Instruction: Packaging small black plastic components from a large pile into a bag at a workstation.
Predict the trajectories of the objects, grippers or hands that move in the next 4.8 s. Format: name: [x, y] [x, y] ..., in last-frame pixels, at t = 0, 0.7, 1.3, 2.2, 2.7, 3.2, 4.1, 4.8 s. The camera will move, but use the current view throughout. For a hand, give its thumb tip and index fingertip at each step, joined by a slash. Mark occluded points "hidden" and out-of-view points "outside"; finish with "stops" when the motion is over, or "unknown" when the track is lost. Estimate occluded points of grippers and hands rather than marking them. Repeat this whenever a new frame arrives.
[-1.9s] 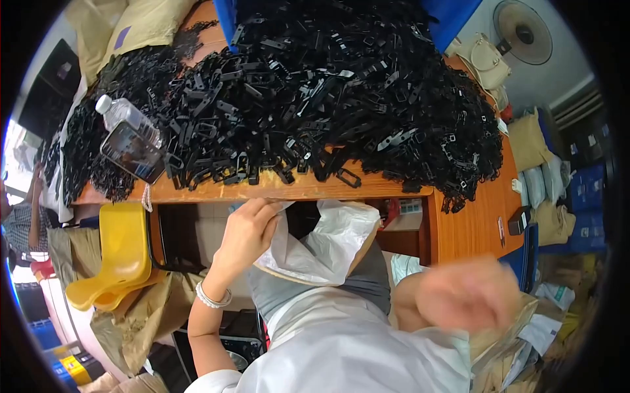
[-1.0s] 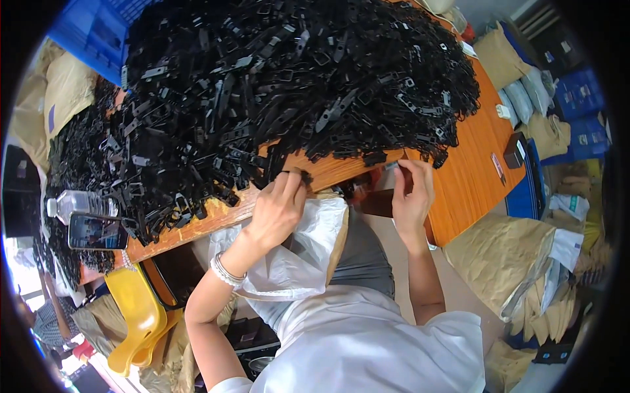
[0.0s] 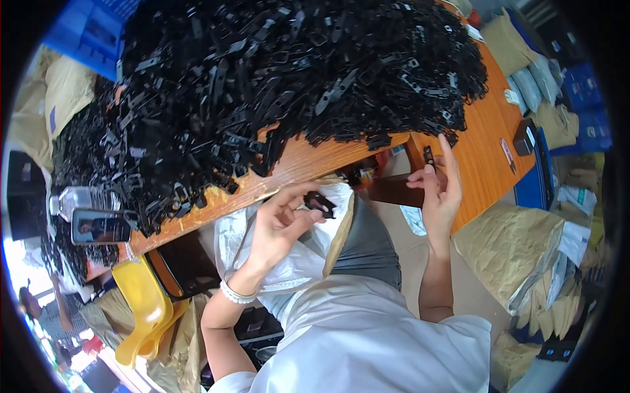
black plastic buckle frame: [320, 204] [301, 222] [315, 193] [295, 193] [284, 204] [274, 216] [301, 210] [287, 187]
small black plastic insert: [429, 158] [319, 213] hidden hidden hidden hidden hidden hidden
black plastic lever: hidden hidden hidden [278, 186] [287, 198] hidden hidden hidden
left hand: [319, 217]/[316, 188] [310, 234]/[301, 204] [271, 181]/[266, 180] [263, 200]/[266, 202] [272, 200]/[285, 214] [293, 216]/[288, 219] [290, 214]/[288, 208] [243, 136]/[235, 133]
right hand: [427, 166]/[439, 140] [331, 223]/[322, 216] [331, 201]/[325, 193] [316, 191]/[311, 184] [303, 204]/[307, 202] [299, 216]/[291, 202] [322, 200]/[316, 189] [306, 183]/[298, 173]

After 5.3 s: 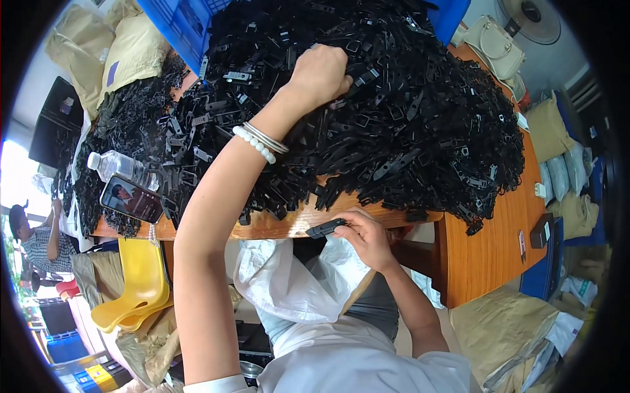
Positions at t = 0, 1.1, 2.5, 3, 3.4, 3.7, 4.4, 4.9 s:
black plastic buckle frame: [326, 228] [326, 260] [329, 278] [325, 276] [313, 270] hidden hidden hidden
ribbed black plastic strip: [362, 80] [328, 247] [319, 265] hidden hidden hidden hidden hidden
black plastic buckle frame: hidden hidden hidden hidden hidden [278, 199] [360, 247] [369, 242]
small black plastic insert: hidden hidden hidden hidden hidden hidden [402, 211] [372, 217]
left hand: [346, 78]/[334, 72] [314, 243]/[318, 232] [321, 284]/[322, 262] [327, 293]/[322, 263] [300, 247]/[296, 232] [271, 202]/[276, 192] [347, 253]/[357, 246] [360, 253]/[371, 239]
right hand: [338, 229]/[334, 218] [336, 266]/[335, 252] [335, 284]/[340, 269] [335, 277]/[334, 258] [330, 276]/[326, 262] [373, 252]/[373, 245] [403, 221]/[415, 214] [388, 221]/[391, 214]

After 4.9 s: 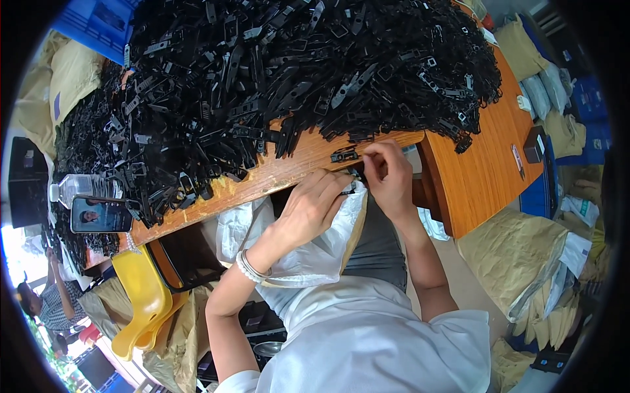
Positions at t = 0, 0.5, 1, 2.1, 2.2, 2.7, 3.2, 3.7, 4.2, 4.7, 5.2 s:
black plastic buckle frame: [348, 184] [357, 169] [368, 175] [343, 183] [342, 186] [334, 190] [340, 189] [324, 175] [296, 192] [330, 171] [307, 186]
black plastic lever: hidden hidden hidden hidden hidden hidden [268, 139] [271, 173] [290, 190] hidden hidden
left hand: [342, 198]/[349, 179] [353, 181]/[359, 162] [363, 185]/[368, 168] [353, 192]/[341, 156] [352, 197]/[337, 155] [341, 200]/[325, 157] [272, 161]/[274, 149] [267, 184]/[269, 174] [304, 202]/[299, 193] [285, 150]/[282, 145] [229, 63]/[221, 63]
right hand: [365, 156]/[366, 147] [380, 135]/[379, 126] [386, 137]/[385, 131] [370, 181]/[365, 175] [367, 188]/[361, 182] [359, 191]/[351, 185] [349, 197]/[350, 187] [338, 182]/[332, 176] [318, 202]/[324, 194] [343, 182]/[338, 165] [324, 190]/[319, 177]

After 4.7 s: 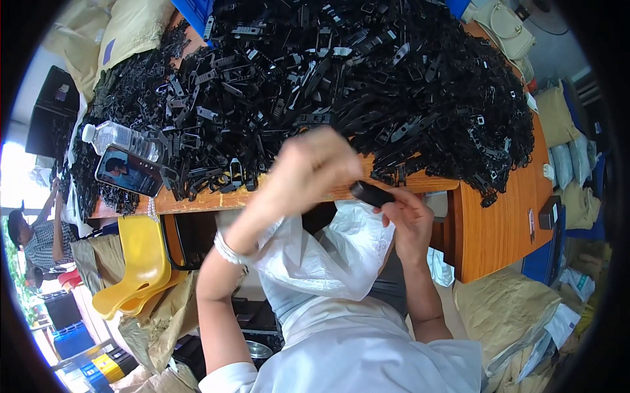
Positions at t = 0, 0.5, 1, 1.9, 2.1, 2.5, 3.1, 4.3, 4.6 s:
black plastic buckle frame: [372, 195] [345, 203] [318, 187] [343, 240] [343, 244] [341, 234] [344, 238] hidden hidden
ribbed black plastic strip: hidden [308, 64] [268, 62] [339, 210] [332, 208] [335, 206] [340, 228] hidden hidden
black plastic buckle frame: hidden hidden hidden hidden hidden hidden hidden [288, 182] [340, 193]
left hand: [345, 166]/[343, 160] [305, 69]/[296, 66] [246, 53]/[255, 51] [342, 212]/[343, 194] [339, 213]/[342, 198] [324, 194]/[341, 204] [347, 251]/[347, 221] [285, 192]/[288, 184] [330, 208]/[335, 194]
right hand: [381, 208]/[379, 191] [360, 211]/[358, 198] [332, 195]/[330, 179] [356, 239]/[351, 223] [355, 247]/[351, 230] [356, 243]/[353, 227] [353, 242]/[351, 215] [402, 183]/[408, 174] [399, 184]/[403, 176]

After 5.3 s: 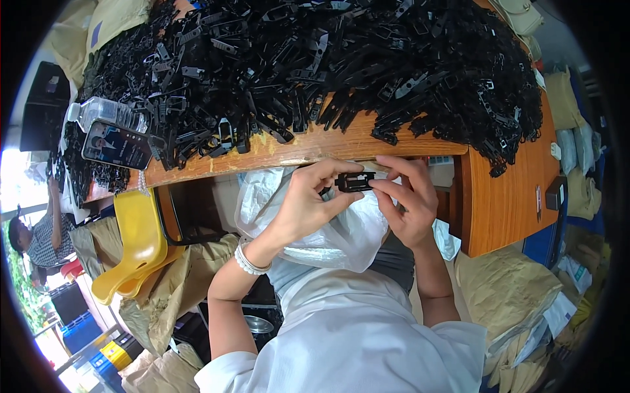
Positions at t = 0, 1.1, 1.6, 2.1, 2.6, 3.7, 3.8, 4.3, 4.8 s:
black plastic buckle frame: [354, 182] [370, 174] [347, 165] [339, 157] [341, 168] [350, 176] [359, 173] [344, 173] [310, 158]
black plastic lever: hidden hidden hidden [299, 83] [328, 154] [345, 173] hidden hidden hidden
left hand: [356, 195]/[358, 168] [288, 116]/[297, 100] [290, 107]/[304, 91] [295, 109]/[296, 101] [323, 157]/[320, 171] [363, 189]/[358, 179] [360, 183]/[358, 174] [270, 56]/[268, 54] [274, 15]/[266, 19]
right hand: [379, 188]/[376, 183] [382, 182]/[379, 177] [360, 174]/[356, 167] [350, 164]/[347, 157] [358, 174]/[353, 161] [363, 188]/[365, 165] [371, 182]/[370, 162] [362, 178]/[359, 163] [326, 162]/[323, 149]

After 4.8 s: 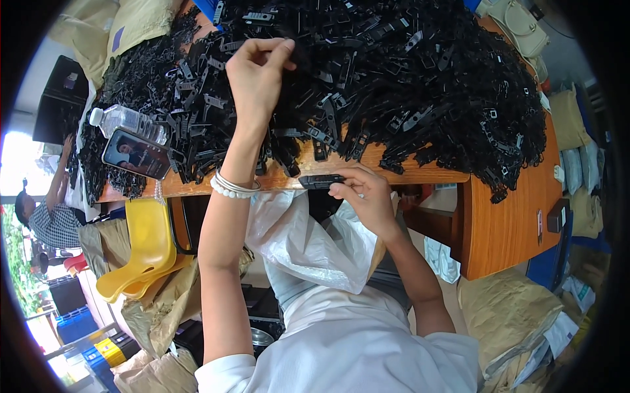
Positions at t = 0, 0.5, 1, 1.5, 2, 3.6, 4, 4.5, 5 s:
black plastic buckle frame: [321, 182] [332, 183] [333, 204] [334, 217] hidden hidden hidden hidden hidden
ribbed black plastic strip: [299, 56] [321, 160] [327, 189] hidden hidden hidden hidden hidden hidden
black plastic buckle frame: hidden hidden hidden hidden [279, 134] [363, 197] [396, 204] [347, 188] [346, 183]
black plastic lever: hidden hidden hidden hidden [318, 136] [318, 136] [316, 139] [313, 143] [311, 147]
left hand: [293, 46]/[286, 48] [305, 165]/[309, 147] [329, 213]/[329, 181] [315, 194]/[316, 172] [287, 135]/[283, 128] [352, 188]/[371, 202] [322, 152]/[326, 139] [325, 149]/[329, 140] [311, 158]/[304, 142]
right hand: [335, 187]/[334, 174] [348, 189]/[345, 174] [346, 199]/[347, 175] [356, 219]/[348, 200] [403, 183]/[403, 178] [372, 218]/[371, 207] [403, 207]/[398, 198] [356, 193]/[355, 188] [354, 190]/[354, 186]

